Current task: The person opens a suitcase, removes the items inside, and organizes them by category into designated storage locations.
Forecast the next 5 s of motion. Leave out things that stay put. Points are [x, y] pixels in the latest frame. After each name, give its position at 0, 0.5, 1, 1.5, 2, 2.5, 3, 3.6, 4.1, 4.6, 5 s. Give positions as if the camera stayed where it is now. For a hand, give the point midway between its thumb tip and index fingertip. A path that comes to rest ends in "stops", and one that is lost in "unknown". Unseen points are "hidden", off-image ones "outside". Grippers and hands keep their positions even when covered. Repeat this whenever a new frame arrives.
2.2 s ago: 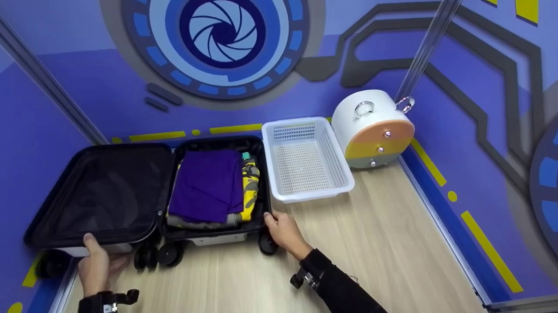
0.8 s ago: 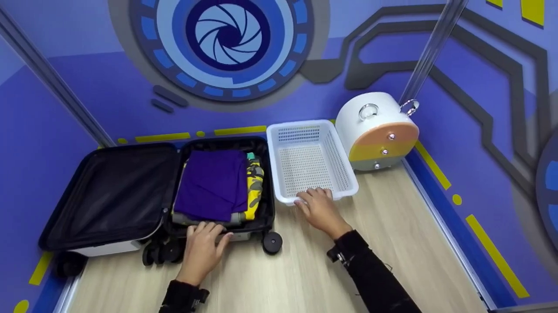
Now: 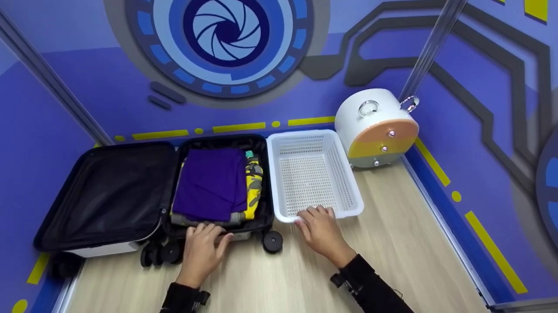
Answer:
folded purple garment: [211, 183] [211, 183] [211, 183] [215, 184] [215, 184] [215, 183] [214, 182] [218, 176] [241, 166] [286, 165] [306, 168]
left hand: [233, 238] [224, 225] [185, 179] [190, 181] [189, 181] [191, 181] [191, 171] [196, 158] [224, 157] [267, 156] [287, 164]
right hand: [299, 221] [297, 216] [269, 186] [251, 176] [246, 175] [242, 177] [242, 179] [249, 171] [273, 159] [313, 152] [330, 159]

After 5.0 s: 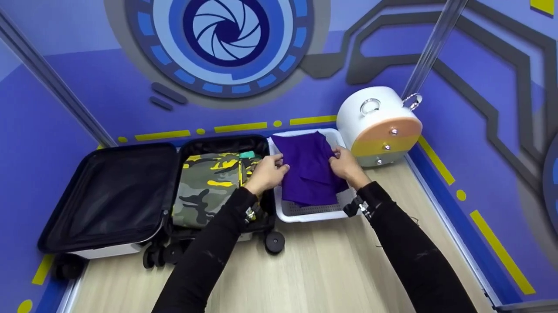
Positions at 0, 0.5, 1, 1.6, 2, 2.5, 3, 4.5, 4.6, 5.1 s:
folded purple garment: [308, 168] [312, 182] [305, 175] stops
yellow and gray camouflage garment: [212, 187] [212, 187] [212, 187] [221, 188] [221, 188] [220, 189] [220, 187] [223, 188] stops
left hand: [289, 164] [298, 177] [227, 169] [192, 186] [191, 183] [193, 187] [192, 182] [196, 185] [197, 182] [201, 173]
right hand: [333, 159] [333, 166] [278, 171] [258, 183] [256, 185] [257, 187] [254, 186] [255, 182] stops

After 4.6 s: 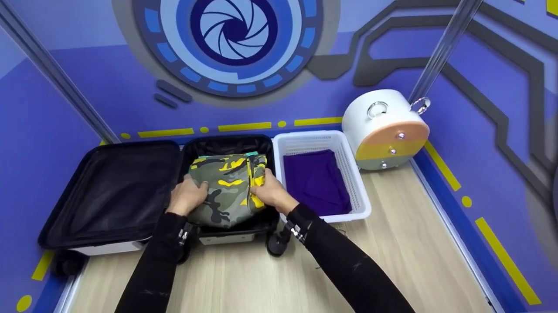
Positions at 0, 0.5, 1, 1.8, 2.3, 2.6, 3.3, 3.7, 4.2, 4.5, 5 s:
yellow and gray camouflage garment: [228, 190] [229, 190] [229, 191] [286, 159] [313, 163] [319, 157] [313, 176] stops
green tie-dye garment: [251, 154] [251, 154] [251, 154] [251, 154] [251, 154] [251, 154] [251, 154] [251, 154] [227, 186] stops
left hand: [200, 182] [205, 173] [206, 172] [261, 151] [293, 157] [303, 157] [309, 187] [282, 176] [208, 173] [205, 181] [204, 180]
right hand: [259, 183] [259, 180] [260, 181] [313, 154] [341, 156] [347, 155] [340, 167] [321, 172] [267, 174] [257, 179] [262, 179]

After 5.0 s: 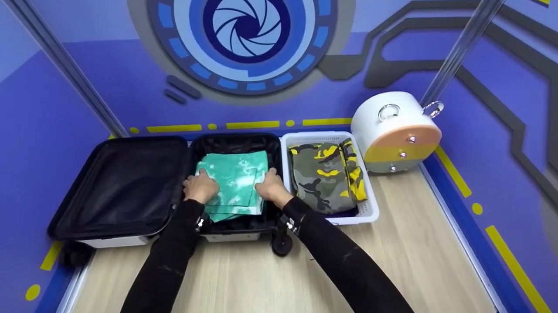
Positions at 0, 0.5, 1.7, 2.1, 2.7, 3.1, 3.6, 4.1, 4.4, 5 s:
white plastic basket: [329, 177] [329, 177] [329, 177] [329, 177] [329, 177] [329, 177] [329, 177] [330, 177] [330, 177] [324, 159]
green tie-dye garment: [232, 183] [235, 186] [294, 154] [322, 159] [322, 174] [323, 174] [319, 150] stops
left hand: [211, 177] [211, 180] [270, 151] [297, 156] [301, 177] [302, 180] [280, 206] [267, 233] stops
right hand: [269, 179] [264, 184] [329, 147] [353, 154] [352, 173] [354, 183] [330, 195] [323, 226] [322, 226] [319, 203]

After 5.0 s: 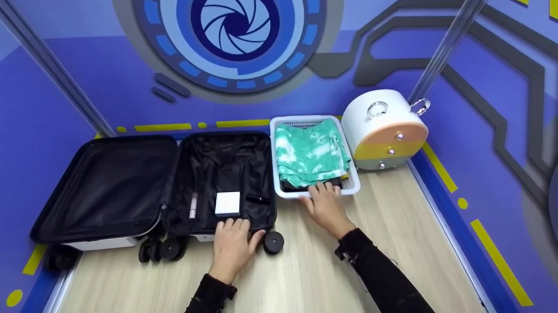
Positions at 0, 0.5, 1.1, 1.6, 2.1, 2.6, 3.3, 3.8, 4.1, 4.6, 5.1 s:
round white cosmetics organizer with colored drawers: [385, 130] [385, 130] [385, 130] [382, 131] [382, 132] [386, 143] [397, 167] [402, 188] [397, 201] [388, 214] [372, 218]
right hand: [309, 200] [308, 191] [329, 165] [382, 106] [380, 115] [383, 124] [393, 151] [391, 162] [386, 164] [372, 172] [357, 170]

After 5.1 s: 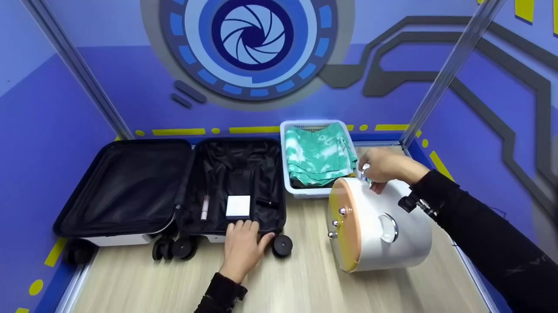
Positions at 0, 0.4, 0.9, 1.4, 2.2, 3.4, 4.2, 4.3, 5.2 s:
black lipstick tube: [267, 203] [267, 203] [267, 203] [267, 203] [267, 203] [271, 202] [270, 203] [270, 202] [329, 193]
left hand: [268, 236] [269, 233] [338, 221] [345, 213] [313, 214] [270, 197] [267, 201] [268, 200] [322, 197]

